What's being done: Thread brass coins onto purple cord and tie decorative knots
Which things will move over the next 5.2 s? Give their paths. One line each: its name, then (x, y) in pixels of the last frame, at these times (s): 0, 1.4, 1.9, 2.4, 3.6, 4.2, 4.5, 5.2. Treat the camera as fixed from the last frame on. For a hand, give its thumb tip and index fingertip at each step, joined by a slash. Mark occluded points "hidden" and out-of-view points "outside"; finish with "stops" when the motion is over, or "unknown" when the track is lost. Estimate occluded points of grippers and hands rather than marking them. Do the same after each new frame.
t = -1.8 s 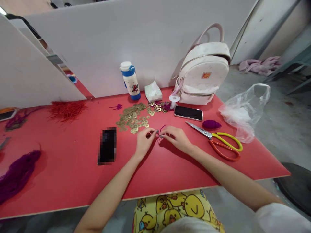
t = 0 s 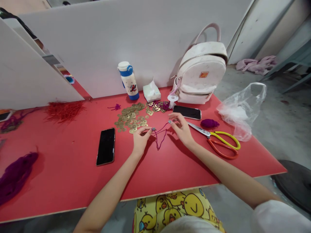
left hand: (154, 129)/(153, 130) (158, 133)/(160, 133) stops
right hand: (170, 121)/(168, 117) (165, 124)/(165, 131) (166, 127)/(165, 134) (162, 131)/(161, 131) (162, 132)/(163, 132) (162, 133)/(161, 132) (162, 130)/(163, 132) (163, 130)/(164, 130)

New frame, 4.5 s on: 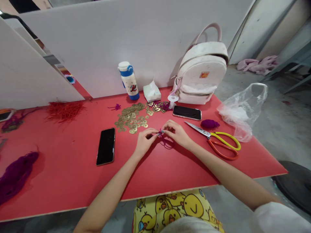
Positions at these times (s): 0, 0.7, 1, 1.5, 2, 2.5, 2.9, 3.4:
left hand: (159, 135)/(161, 134) (159, 135)/(160, 134) (158, 134)/(159, 133) (157, 131)/(156, 130) (158, 132)/(157, 131) (157, 132)/(156, 130) (160, 134)/(158, 132) (160, 136)/(157, 133)
right hand: (163, 130)/(163, 132) (163, 131)/(164, 131) (175, 116)/(174, 119) (160, 134)/(160, 135) (158, 137)/(157, 137) (158, 142)/(160, 145) (163, 130)/(160, 131) (169, 123)/(169, 129)

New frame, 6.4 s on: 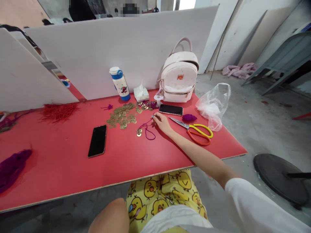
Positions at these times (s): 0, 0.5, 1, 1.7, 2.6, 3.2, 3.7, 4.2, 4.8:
right hand: (152, 116)/(153, 119) (152, 116)/(153, 119) (151, 116)/(152, 119) (153, 114)/(153, 119) (158, 112)/(158, 111) (145, 125)/(145, 126) (143, 130)/(142, 131) (145, 126)/(145, 129) (147, 122)/(150, 127)

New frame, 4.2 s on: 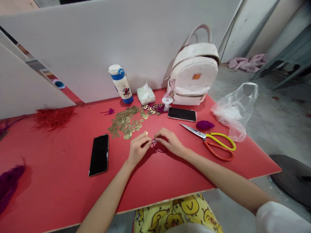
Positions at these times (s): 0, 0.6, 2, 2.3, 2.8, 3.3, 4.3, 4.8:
purple cord with brass coins: (155, 142) (158, 142) (152, 138) (156, 137) stops
right hand: (155, 138)/(155, 141) (158, 133)/(162, 139) (152, 143)/(154, 149) (158, 134)/(159, 140) (159, 132)/(158, 137) (160, 130)/(157, 134) (159, 135)/(157, 138) (160, 131)/(159, 134)

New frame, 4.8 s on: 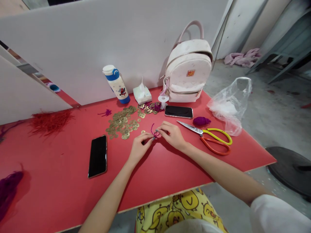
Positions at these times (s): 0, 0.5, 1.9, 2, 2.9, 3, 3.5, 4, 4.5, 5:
left hand: (154, 138)/(156, 139) (154, 138)/(156, 138) (152, 138)/(155, 139) (152, 138)/(155, 138) (151, 138)/(154, 137) (151, 138)/(153, 137) (149, 136)/(150, 135) (150, 135)/(150, 134) (153, 138)/(152, 136) (155, 140)/(149, 139)
right hand: (157, 129)/(156, 133) (156, 132)/(155, 136) (154, 135)/(156, 136) (155, 134)/(156, 134) (167, 119)/(166, 119) (172, 115)/(172, 115) (152, 139)/(153, 137) (151, 145)/(153, 145) (155, 132)/(152, 134) (160, 126)/(159, 133)

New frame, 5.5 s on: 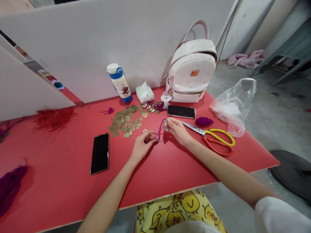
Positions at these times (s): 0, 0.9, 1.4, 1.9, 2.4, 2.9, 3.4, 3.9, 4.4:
purple cord with brass coins: (159, 134) (155, 132) (156, 137) (154, 137) (159, 138) (152, 138) (152, 138) (150, 136) (150, 137)
left hand: (158, 139)/(156, 136) (151, 133)/(152, 133) (155, 139)/(157, 140) (152, 135)/(154, 136) (156, 140)/(156, 144) (148, 131)/(149, 132) stops
right hand: (167, 119)/(166, 126) (153, 141)/(154, 143) (156, 133)/(156, 137) (155, 139)/(153, 137) (162, 123)/(168, 131) (159, 128)/(158, 129) (157, 136)/(153, 131) (150, 150)/(149, 143) (153, 143)/(159, 149)

